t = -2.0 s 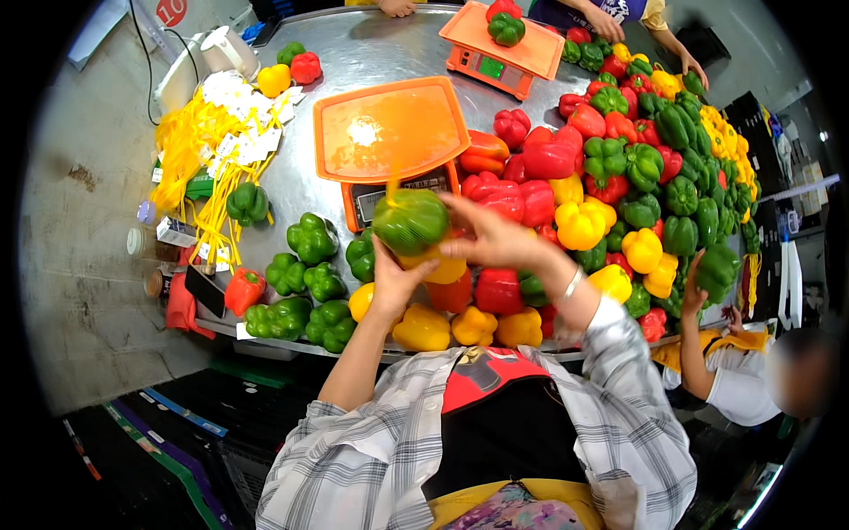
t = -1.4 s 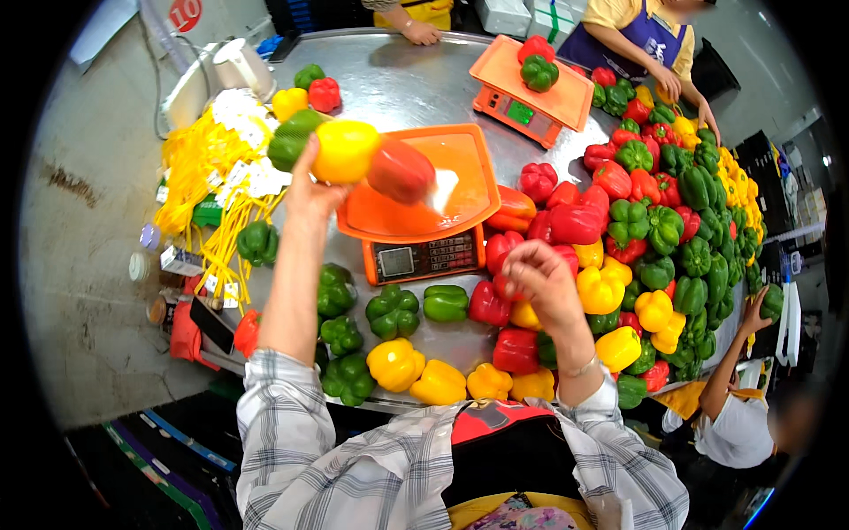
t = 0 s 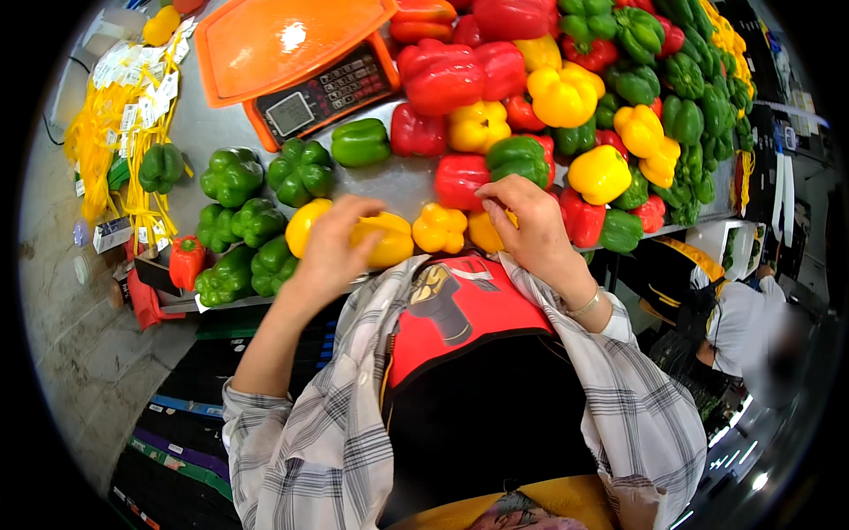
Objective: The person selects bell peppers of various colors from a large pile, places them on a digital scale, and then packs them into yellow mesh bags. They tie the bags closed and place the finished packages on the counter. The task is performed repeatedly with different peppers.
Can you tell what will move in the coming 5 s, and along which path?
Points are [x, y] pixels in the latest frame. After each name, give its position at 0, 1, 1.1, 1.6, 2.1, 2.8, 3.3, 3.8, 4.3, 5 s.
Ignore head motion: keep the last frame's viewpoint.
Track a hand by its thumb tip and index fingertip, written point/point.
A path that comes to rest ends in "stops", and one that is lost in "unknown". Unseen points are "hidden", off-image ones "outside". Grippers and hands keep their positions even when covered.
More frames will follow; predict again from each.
yellow bell pepper: [439, 228] [424, 190] [402, 164] [235, 28] stops
small green bell pepper: [517, 160] [517, 160] [517, 160] [517, 160] [528, 173] [460, 153] [294, 85] [300, 14] stops
large red bell pepper: [442, 77] [442, 77] [442, 77] [442, 77] [442, 77] [442, 77] [442, 77] [442, 77] [442, 77] [401, 93]
left hand: [379, 238]/[380, 208] [427, 216]/[413, 148] [410, 194]/[389, 125] [252, 28]/[214, 11] [509, 200]/[527, 142] [403, 134]/[458, 145] [262, 150]/[301, 121] [270, 171]/[266, 162] [303, 173]/[300, 163] [380, 180]/[346, 141]
right hand: [492, 205]/[487, 194] [515, 210]/[511, 207] [538, 209]/[534, 206] [528, 328]/[532, 335] [540, 320]/[540, 322] [471, 205]/[469, 131] [323, 113]/[304, 40] [310, 38]/outside [497, 53]/[495, 23] [409, 147]/[400, 39]

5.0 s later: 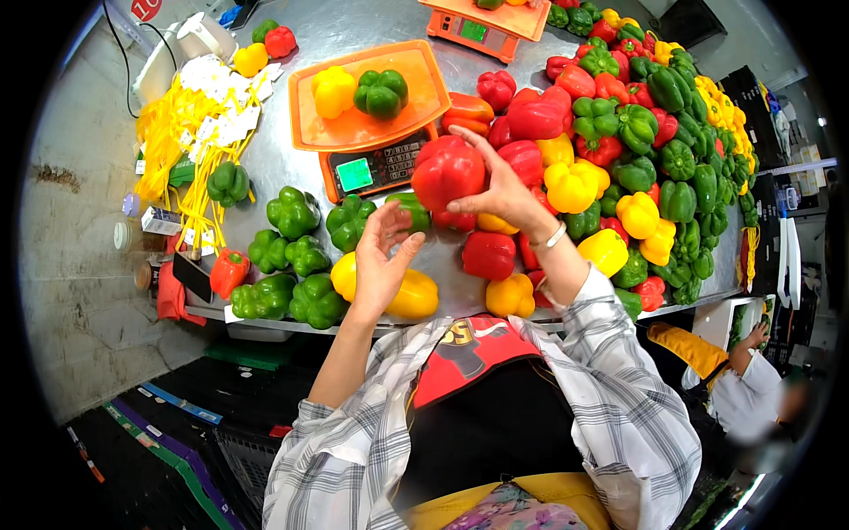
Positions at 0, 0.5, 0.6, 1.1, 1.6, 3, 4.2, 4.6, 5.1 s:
small green bell pepper: [381, 94] [381, 94] [381, 94] [381, 94] [381, 94] [422, 253] [436, 253] stops
large red bell pepper: [447, 172] [396, 178] [362, 152] [332, 120] stops
left hand: [421, 239]/[398, 204] [419, 200]/[366, 159] [389, 171]/[339, 142] [343, 146]/[289, 130] [297, 228]/[293, 223] [266, 235]/[265, 230] [367, 241]/[334, 198] [359, 236]/[324, 188] [427, 219]/[429, 200]
right hand: [448, 214]/[451, 131] [418, 237]/[429, 149] [415, 243]/[419, 165] [413, 301]/[397, 279] [419, 292]/[405, 277] [439, 276]/[419, 240] [446, 307]/[440, 296] [501, 293]/[502, 283] [552, 306]/[555, 293]

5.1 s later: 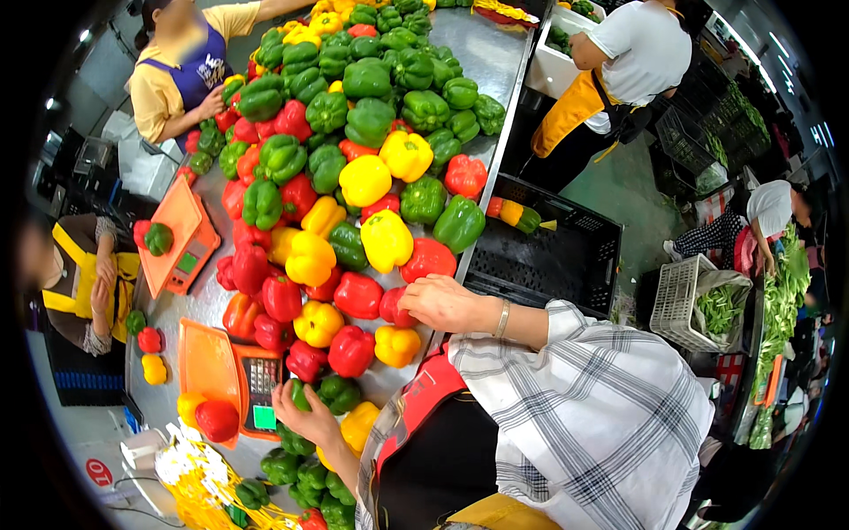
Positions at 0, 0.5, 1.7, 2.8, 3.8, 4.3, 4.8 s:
large green bell pepper: hidden hidden hidden [362, 44] [300, 191] [293, 347] [201, 362]
left hand: [305, 390]/[289, 384] [305, 363]/[298, 358] [326, 306]/[322, 297] [319, 297]/[315, 289] [348, 218]/[273, 205] [325, 330]/[267, 350] [250, 477]/[244, 478]
right hand: [417, 314]/[405, 307] [466, 144]/[462, 136] [447, 132]/[442, 121] [355, 71]/[351, 46] [299, 157]/[289, 198] [330, 330]/[271, 347] [225, 366]/[184, 349]

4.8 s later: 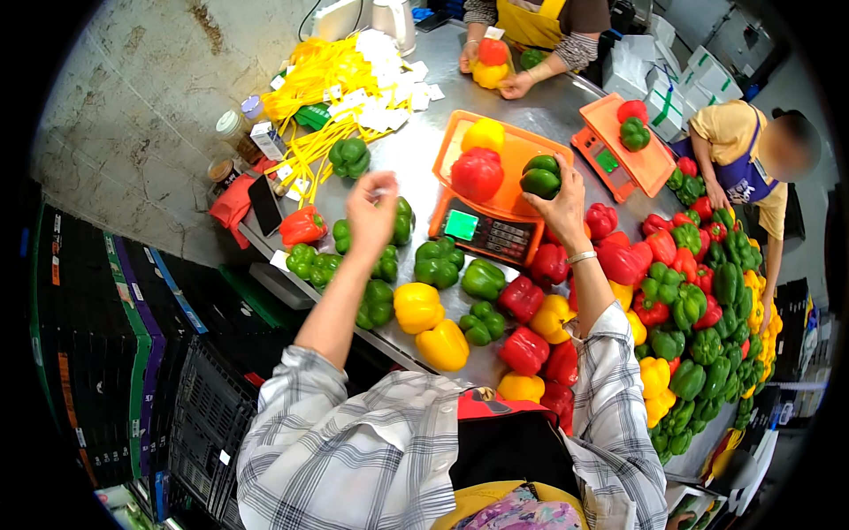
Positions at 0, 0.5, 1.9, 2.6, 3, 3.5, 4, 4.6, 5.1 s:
yellow mesh bag with label: hidden hidden [471, 295] [531, 307] [540, 351] [488, 319] [518, 332] [524, 337] [553, 338]
yellow mesh bag with label: hidden hidden [475, 328] [492, 331] [490, 363] stops
yellow mesh bag with label: hidden hidden [399, 206] [402, 187] stops
left hand: [393, 186]/[390, 176] [320, 176]/[320, 170] [421, 228]/[417, 255] [455, 300]/[485, 271] [537, 340]/[548, 337] [494, 286]/[494, 283] [517, 321]/[507, 336] [513, 283]/[516, 307] [526, 347]/[522, 336]
right hand: [526, 200]/[553, 157] [550, 257]/[564, 222] [513, 340]/[514, 331] [555, 379]/[548, 376] [538, 391]/[532, 393] [534, 368]/[536, 347] [530, 329]/[527, 316] [546, 334]/[540, 328] [606, 307]/[594, 311]

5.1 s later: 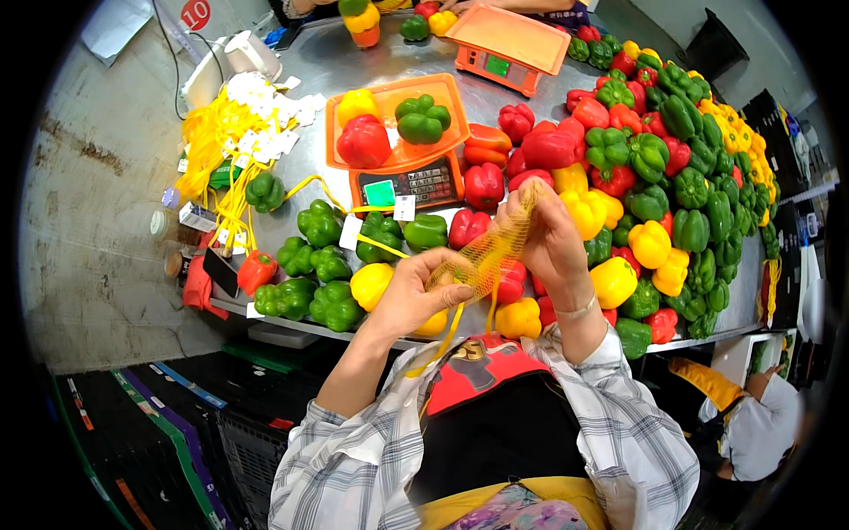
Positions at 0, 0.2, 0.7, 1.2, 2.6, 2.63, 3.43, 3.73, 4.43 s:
yellow bell pepper: [356, 105] [356, 105] [356, 105] [356, 105] [356, 105] [356, 105] [356, 105] [356, 105] [364, 120]
large red bell pepper: [362, 140] [362, 140] [362, 140] [362, 140] [362, 140] [362, 140] [362, 140] [376, 152] [357, 91]
yellow mesh bag with label: [491, 252] [457, 261] [460, 254] [480, 240] [427, 245] [429, 244] [363, 139] [375, 148] [360, 102]
left hand: [467, 275]/[462, 265] [430, 227]/[434, 231] [430, 233]/[434, 231] [443, 235]/[439, 236] [393, 212]/[397, 211] [389, 207]/[392, 207] [326, 146]/[331, 145] [347, 157]/[346, 155] [325, 86]/[333, 88]
right hand: [531, 194]/[520, 205] [483, 263]/[474, 265] [503, 241]/[483, 248] [509, 216]/[497, 219] [464, 226]/[452, 240] [456, 229]/[445, 243] [383, 102]/[386, 108] [391, 120]/[392, 120] [372, 75]/[381, 77]

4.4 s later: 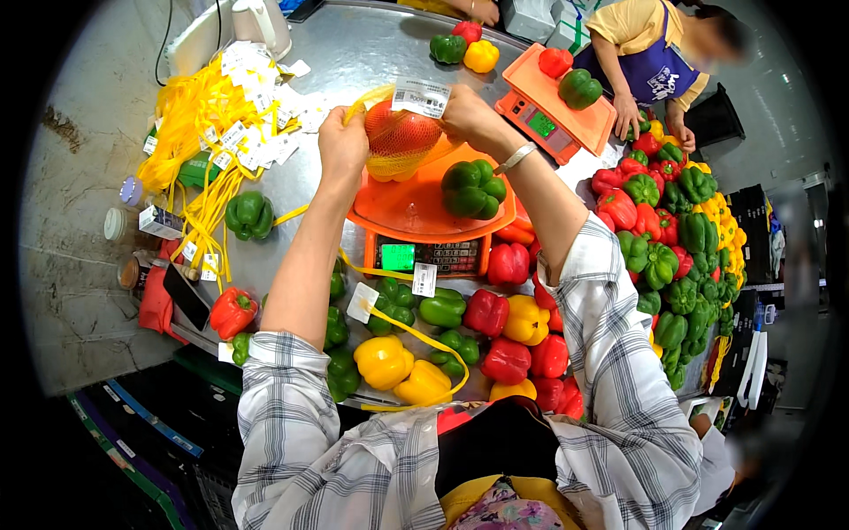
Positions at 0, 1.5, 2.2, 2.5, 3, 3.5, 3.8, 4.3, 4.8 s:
yellow bell pepper: [395, 162] [492, 194] [480, 187] [481, 185] [482, 189] [525, 261] [551, 357] [581, 438] [526, 399]
large red bell pepper: [401, 127] [523, 148] [534, 157] [541, 170] [543, 166] [597, 323] [594, 432] [600, 484] [534, 437]
large green bell pepper: [472, 189] hidden [457, 183] [451, 188] [452, 190] [514, 195] [594, 307] [628, 462] [540, 403]
yellow mesh bag with label: [398, 139] [508, 168] [498, 178] [498, 182] [498, 182] [537, 258] [570, 357] [608, 439] [534, 396]
left hand: [359, 105]/[367, 110] [463, 144]/[462, 150] [447, 147]/[449, 161] [429, 160]/[430, 174] [427, 163]/[424, 169] [484, 124]/[488, 130] [569, 243]/[556, 229] [599, 444]/[609, 443] [562, 359]/[549, 360]
right hand: [423, 110]/[430, 114] [526, 134]/[505, 137] [525, 160]/[516, 159] [521, 165]/[507, 158] [497, 171]/[492, 163] [543, 154]/[550, 164] [626, 221]/[631, 222] [699, 362]/[706, 332] [645, 340]/[668, 280]

